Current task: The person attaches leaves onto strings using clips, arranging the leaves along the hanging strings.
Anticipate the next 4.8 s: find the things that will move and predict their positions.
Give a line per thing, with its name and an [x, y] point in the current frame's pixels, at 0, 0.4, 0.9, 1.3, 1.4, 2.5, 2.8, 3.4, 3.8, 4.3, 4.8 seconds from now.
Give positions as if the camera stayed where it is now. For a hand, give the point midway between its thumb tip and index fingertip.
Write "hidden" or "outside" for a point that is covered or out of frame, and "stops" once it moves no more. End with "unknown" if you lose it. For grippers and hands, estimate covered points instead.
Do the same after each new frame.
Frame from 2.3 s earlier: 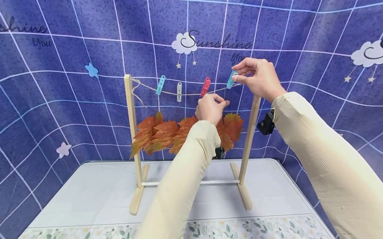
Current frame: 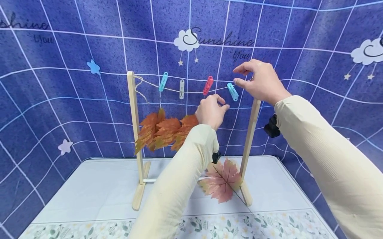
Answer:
light blue clothespin: [232, 92] [232, 92] [232, 92] [232, 92] [232, 92] [233, 92] [232, 92] [230, 90] [232, 87] [233, 86] [234, 80]
orange maple leaf: [222, 180] [222, 180] [222, 180] [222, 180] [222, 180] [222, 177] [221, 177] [221, 178] [218, 176] [217, 173] [233, 167]
left hand: [223, 104] [221, 107] [224, 115] [225, 129] [226, 137] [237, 196] [237, 197] [237, 193] [233, 184] [232, 176] [232, 159]
right hand: [231, 77] [233, 87] [230, 91] [233, 88] [232, 92] [226, 100] [229, 100] [224, 98] [223, 88] [227, 89] [226, 79]

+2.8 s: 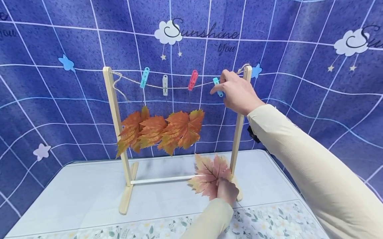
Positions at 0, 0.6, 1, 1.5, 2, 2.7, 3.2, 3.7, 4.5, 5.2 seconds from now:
light blue clothespin: [218, 87] [216, 86] [217, 82] [219, 81] [219, 75] [218, 75] [222, 72] [222, 72] [217, 74] [217, 76]
orange maple leaf: [210, 175] [210, 176] [207, 174] [206, 172] [221, 165] [219, 154] [221, 138] [222, 128] [219, 125] [218, 124]
left hand: [227, 193] [226, 190] [223, 181] [221, 173] [220, 156] [218, 134] [217, 112] [212, 99] stops
right hand: [215, 95] [209, 93] [208, 83] [212, 84] [211, 74] [213, 76] [218, 69] [218, 69] [213, 71] [213, 72]

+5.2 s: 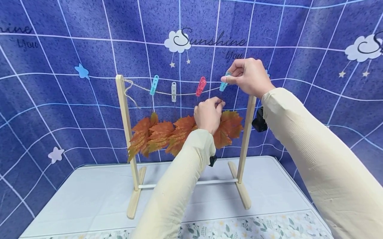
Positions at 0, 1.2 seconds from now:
left hand: [220, 102] [215, 112]

